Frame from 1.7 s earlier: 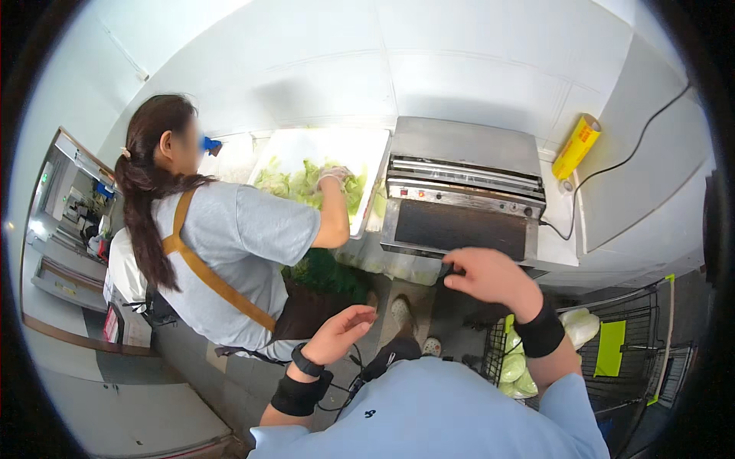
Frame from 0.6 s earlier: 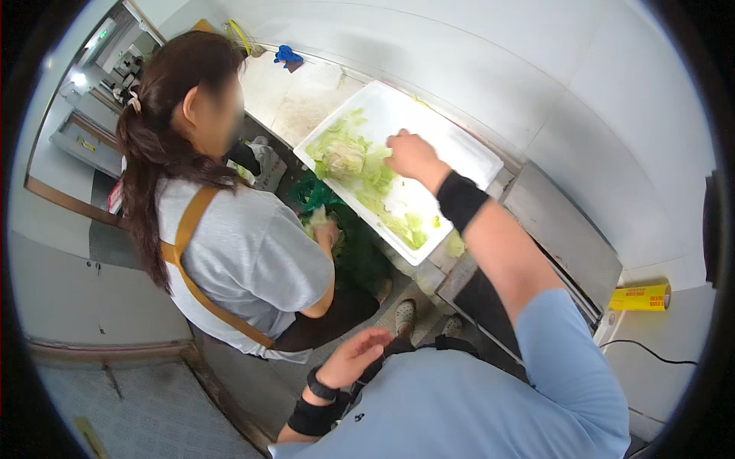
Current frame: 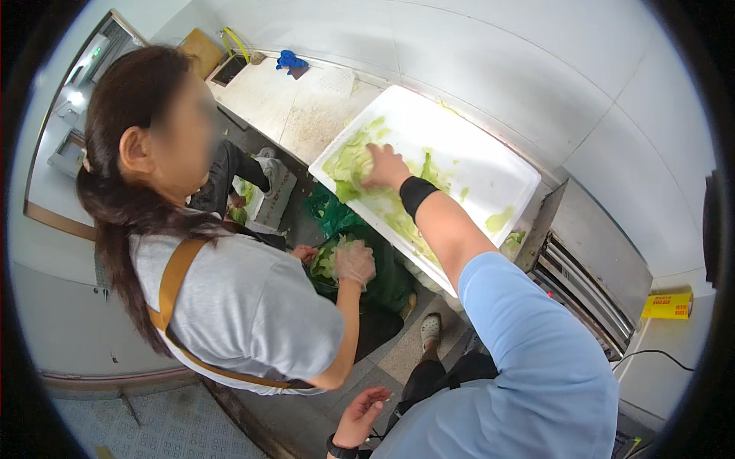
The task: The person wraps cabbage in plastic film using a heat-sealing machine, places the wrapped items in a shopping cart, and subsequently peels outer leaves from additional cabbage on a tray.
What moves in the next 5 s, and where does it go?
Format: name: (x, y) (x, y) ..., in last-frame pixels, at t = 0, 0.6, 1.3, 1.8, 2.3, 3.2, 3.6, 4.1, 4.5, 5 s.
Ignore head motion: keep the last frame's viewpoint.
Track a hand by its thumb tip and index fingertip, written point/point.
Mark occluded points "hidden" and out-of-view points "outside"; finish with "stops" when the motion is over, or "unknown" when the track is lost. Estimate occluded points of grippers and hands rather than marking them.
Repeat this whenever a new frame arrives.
round green cabbage: (357, 166) (640, 226) (656, 288) (661, 283) (665, 292) (620, 261) (618, 264) stops
left hand: (381, 401)/(383, 388) (485, 344)/(492, 326) (637, 276)/(624, 240) (643, 282)/(639, 229) (650, 247)/(643, 236) (605, 253)/(596, 226) (603, 255)/(599, 231) (604, 253)/(603, 235) (578, 226)/(580, 218) (541, 257)/(544, 259)
right hand: (365, 182)/(372, 144) (648, 217)/(610, 183) (652, 292)/(645, 261) (648, 293)/(653, 259) (647, 304)/(663, 273) (608, 267)/(627, 252) (613, 270)/(626, 258) (620, 267)/(627, 252) (623, 269)/(630, 255) (621, 338)/(624, 332)

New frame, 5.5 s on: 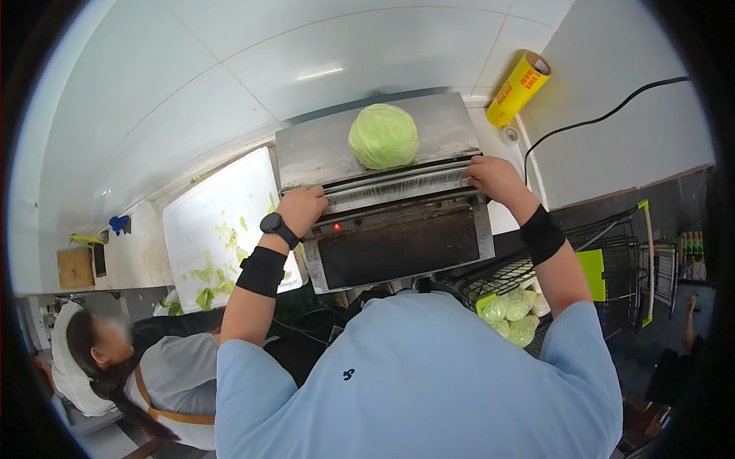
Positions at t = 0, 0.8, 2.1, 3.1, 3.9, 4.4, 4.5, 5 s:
clear plastic film sheet: (397, 185) (394, 180) (401, 237) (372, 85) (385, 146) stops
left hand: (318, 206)/(318, 208) (322, 199)/(319, 193) (307, 274)/(306, 271) (264, 53)/(259, 56) (339, 126)/(331, 121) (346, 141)/(336, 149) (345, 141)/(337, 155) (346, 112)/(344, 120)
right hand: (473, 179)/(469, 176) (471, 170)/(472, 165) (516, 242)/(517, 239) (461, 20)/(465, 10) (402, 119)/(404, 101) (419, 133)/(414, 115) (421, 132)/(417, 116) (398, 91)/(398, 93)

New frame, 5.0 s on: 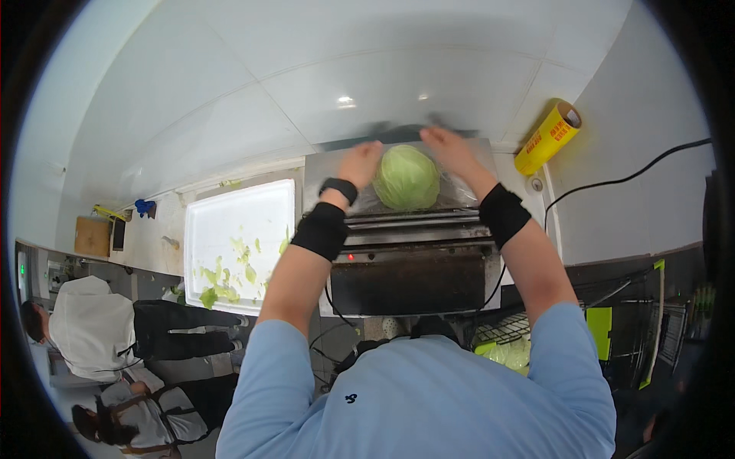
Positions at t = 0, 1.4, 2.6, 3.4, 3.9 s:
round green cabbage: (407, 178) (405, 190) (404, 192) (414, 244) (414, 260)
clear plastic film sheet: (408, 184) (419, 189) (402, 200) (415, 241) (414, 252)
left hand: (373, 146)/(371, 153) (395, 185)/(383, 170) (366, 203)/(367, 195) (407, 262)/(382, 226) (407, 269)/(389, 243)
right hand: (424, 132)/(425, 133) (466, 123)/(467, 125) (420, 190)/(416, 165) (430, 239)/(434, 217) (427, 256)/(434, 229)

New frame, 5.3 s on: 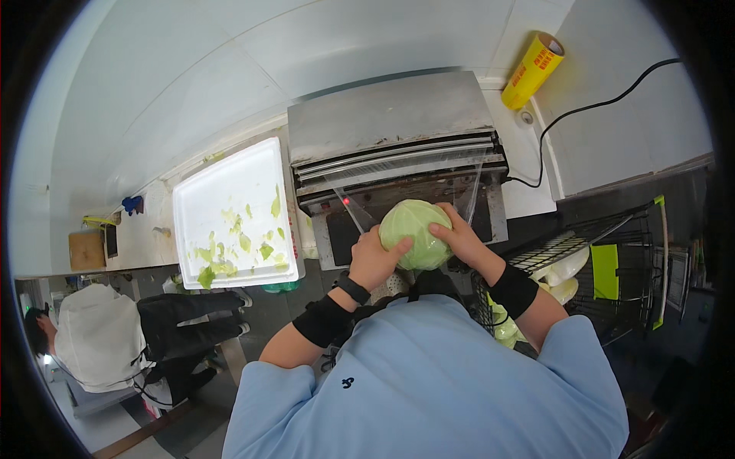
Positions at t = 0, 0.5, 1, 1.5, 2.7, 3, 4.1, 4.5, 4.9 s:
round green cabbage: (416, 234) (427, 278) (462, 324) (512, 364) (539, 375) (553, 359) (565, 354) (561, 373) (559, 358)
clear plastic film sheet: (412, 212) (427, 278) (447, 340) (508, 381) (527, 392) (539, 384) (554, 389) (551, 405) (552, 389)
left hand: (411, 239)/(391, 232) (403, 286)/(393, 268) (400, 338)/(403, 337) (515, 369)/(515, 364) (547, 378)/(569, 361) (515, 399)/(508, 397) (520, 431)/(525, 432) (518, 437)/(515, 434) (520, 428)/(519, 424)
right hand: (427, 226)/(431, 207) (452, 251)/(430, 256) (489, 298)/(447, 303) (536, 353)/(507, 348) (550, 365)/(530, 360) (555, 360)/(534, 346) (555, 345)/(537, 335) (561, 363)/(546, 358) (554, 348)/(541, 336)

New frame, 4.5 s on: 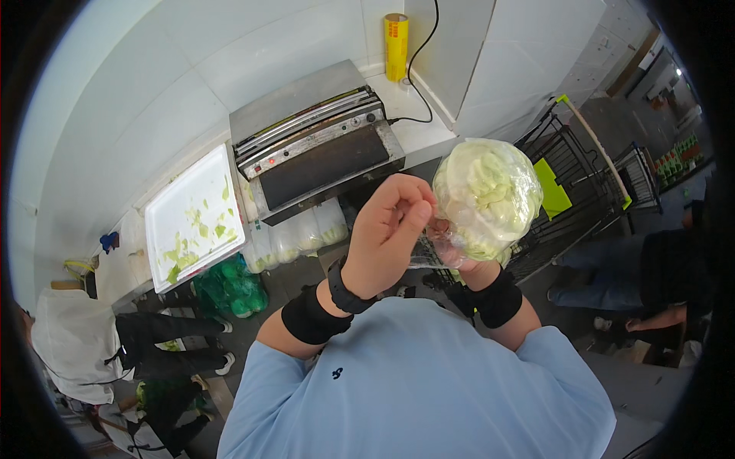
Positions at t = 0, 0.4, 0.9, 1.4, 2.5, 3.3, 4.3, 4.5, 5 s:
round green cabbage: (487, 199) (482, 197) (479, 203) (476, 203) (442, 174) (464, 178) (467, 172) (465, 171) (461, 179)
clear plastic film sheet: (480, 207) (478, 203) (471, 210) (471, 207) (431, 193) (455, 185) (464, 178) (462, 174) (458, 181)
left hand: (436, 213)/(430, 210) (450, 228)/(440, 216) (427, 215)/(410, 199) (429, 209)/(426, 204) (411, 164)/(417, 139) (413, 174)/(409, 176) (408, 153)/(408, 156) (415, 172)/(413, 175) (410, 167)/(406, 167)
right hand: (481, 192)/(451, 181) (469, 188)/(443, 178) (479, 197)/(450, 182) (473, 198)/(447, 180) (492, 182)/(488, 141) (504, 192)/(467, 168) (516, 189)/(467, 161) (516, 188)/(469, 160) (510, 191)/(463, 165)

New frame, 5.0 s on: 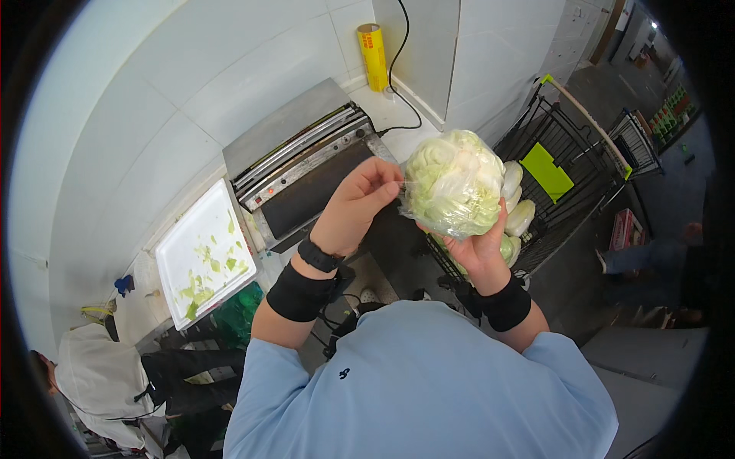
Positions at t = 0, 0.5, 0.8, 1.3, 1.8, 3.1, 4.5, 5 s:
round green cabbage: (454, 184) (449, 196) (449, 181) (442, 180) (434, 183) (398, 176) (415, 207) (466, 253)
clear plastic film sheet: (449, 188) (449, 200) (449, 181) (442, 180) (434, 183) (398, 176) (415, 207) (466, 253)
left hand: (397, 185)/(394, 186) (397, 168)/(393, 157) (446, 238)/(473, 217) (413, 190)/(395, 132) (437, 215)/(443, 169) (340, 170)/(337, 155) (376, 175)/(410, 181) (427, 225)/(453, 227)
right hand: (504, 188)/(454, 170) (503, 194)/(439, 180) (497, 193)/(448, 173) (489, 186)/(436, 163) (476, 203)/(435, 173) (441, 195)/(423, 147) (453, 187)/(435, 183) (486, 260)/(477, 221)

